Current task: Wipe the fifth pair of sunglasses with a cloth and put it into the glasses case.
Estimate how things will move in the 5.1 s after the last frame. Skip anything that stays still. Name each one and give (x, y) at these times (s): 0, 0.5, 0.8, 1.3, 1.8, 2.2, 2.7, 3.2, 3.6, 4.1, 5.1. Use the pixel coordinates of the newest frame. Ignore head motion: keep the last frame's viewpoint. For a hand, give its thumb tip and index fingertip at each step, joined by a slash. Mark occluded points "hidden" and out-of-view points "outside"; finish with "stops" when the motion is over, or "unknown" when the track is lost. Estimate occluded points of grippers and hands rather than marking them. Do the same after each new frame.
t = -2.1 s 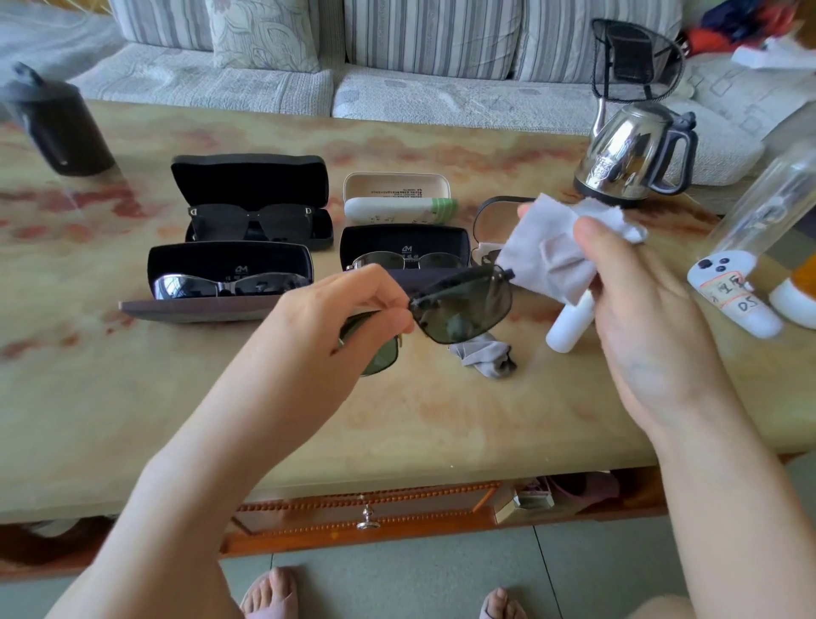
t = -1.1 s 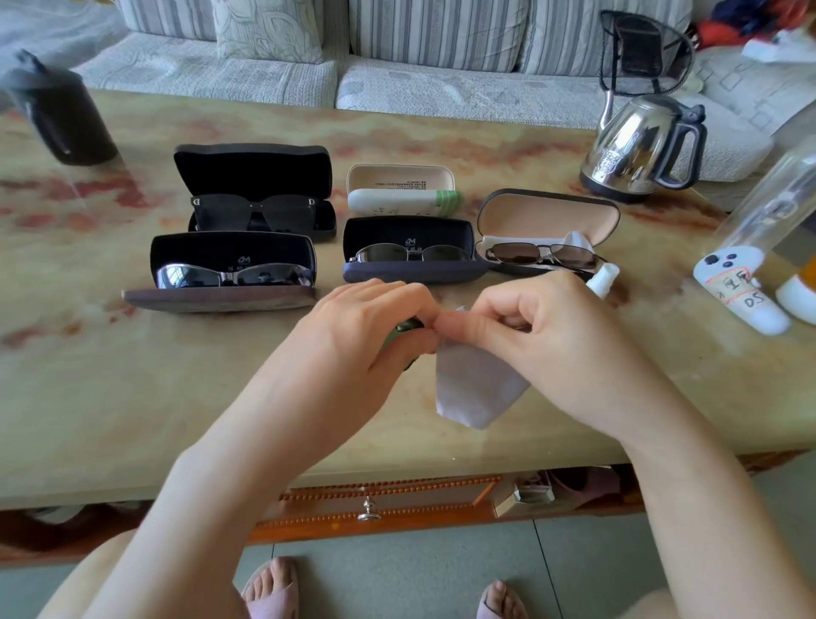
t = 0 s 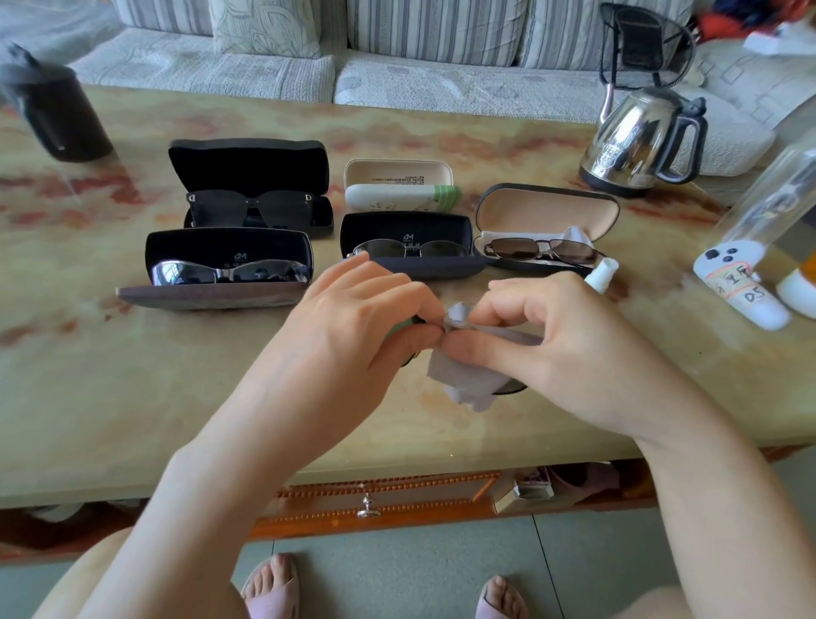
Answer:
green-lensed metal-frame sunglasses: (440, 336) (436, 334) (442, 338) (428, 322) (444, 335) (437, 333) (419, 317) (439, 340) (457, 351) (451, 349) (436, 313)
pale lavender cleaning cloth: (474, 366) (515, 367) (479, 366) (528, 347) (479, 353) (505, 349) (526, 351) (481, 361) (515, 370) (487, 379) (561, 352)
left hand: (442, 319)/(432, 331) (429, 311)/(426, 322) (442, 320)/(439, 329) (425, 301)/(426, 310) (440, 315)/(439, 326) (432, 310)/(430, 323) (411, 298)/(421, 306) (441, 315)/(439, 327) (458, 330)/(450, 340) (455, 328)/(447, 343) (437, 295)/(442, 286)
right hand: (435, 342)/(454, 374) (490, 373)/(489, 370) (446, 325)/(453, 357) (511, 315)/(525, 360) (442, 304)/(460, 359) (481, 307)/(484, 355) (506, 308)/(530, 359) (429, 350)/(443, 367) (488, 397)/(481, 383) (447, 358)/(433, 353) (548, 344)/(538, 357)

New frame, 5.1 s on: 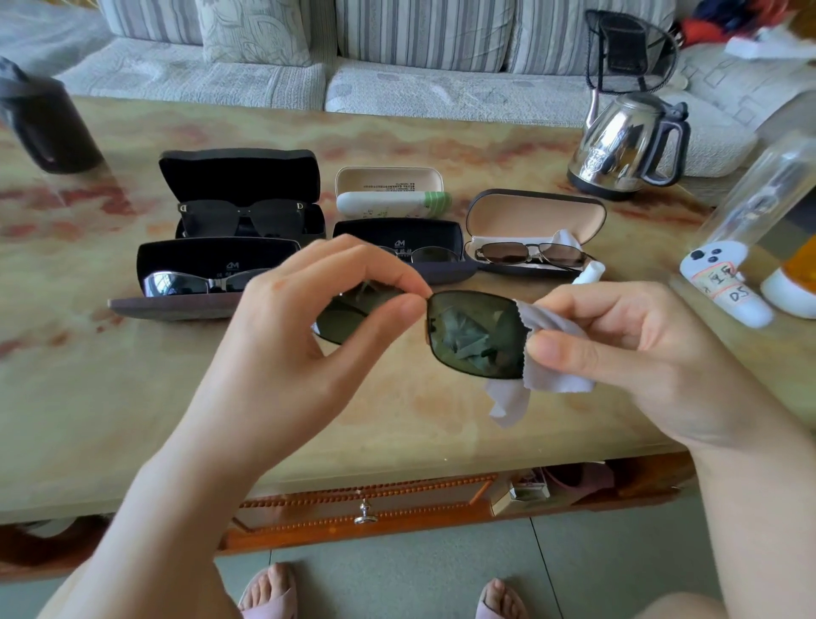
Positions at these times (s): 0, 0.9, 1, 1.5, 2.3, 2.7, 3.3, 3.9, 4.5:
green-lensed metal-frame sunglasses: (425, 320) (439, 304) (437, 302) (460, 336) (463, 345) (464, 342) (419, 297) (334, 240) (372, 250)
pale lavender cleaning cloth: (546, 356) (546, 317) (540, 311) (476, 337) (482, 360) (481, 356) (515, 331) (481, 326) (438, 377)
left hand: (425, 303)/(430, 294) (437, 361)/(429, 274) (444, 364)/(427, 278) (456, 370)/(456, 296) (446, 372)/(449, 303) (443, 367)/(447, 297) (406, 342)/(401, 257) (332, 291)/(320, 204) (375, 300)/(352, 209)
right hand: (533, 349)/(525, 362) (558, 255)/(541, 332) (562, 241)/(541, 319) (460, 300)/(462, 346) (473, 303)/(486, 348) (480, 299)/(491, 345) (527, 257)/(517, 294) (483, 280)/(480, 309) (531, 208)/(487, 195)

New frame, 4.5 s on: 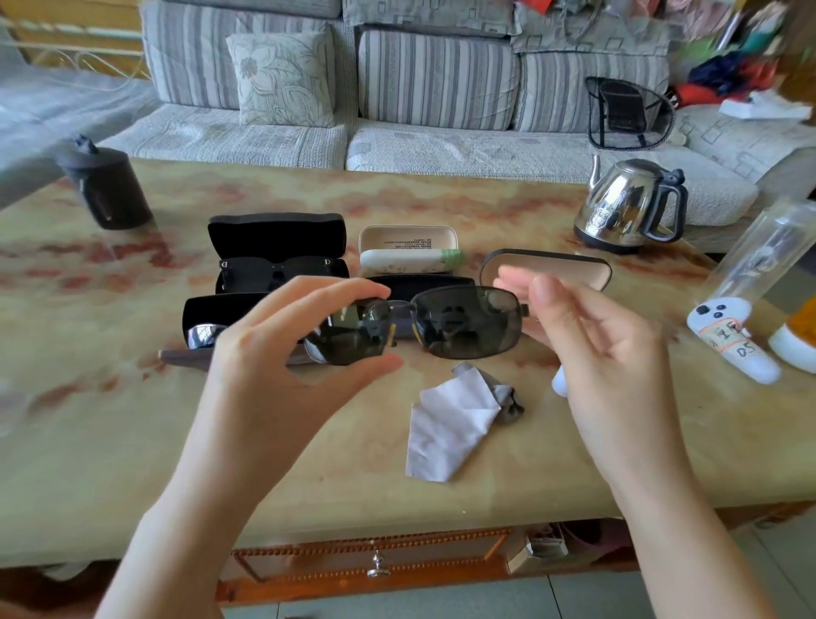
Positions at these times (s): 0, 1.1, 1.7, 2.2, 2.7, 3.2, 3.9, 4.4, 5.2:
green-lensed metal-frame sunglasses: (405, 323) (424, 317) (424, 318) (432, 298) (458, 204) (425, 211) (418, 246) stops
left hand: (408, 366)/(389, 288) (424, 368)/(384, 262) (423, 353)/(363, 250) (431, 333)/(357, 240) (374, 193)/(384, 195) (365, 217)/(375, 221) (377, 258)/(385, 248) (379, 251)/(383, 249) (374, 248)/(380, 244)
right hand: (541, 290)/(503, 274) (551, 316)/(526, 310) (516, 322)/(480, 325) (529, 298)/(491, 295) (520, 215)/(506, 217) (471, 209)/(463, 213) (458, 243)/(456, 243) (456, 254)/(454, 253) (456, 242)/(457, 249)

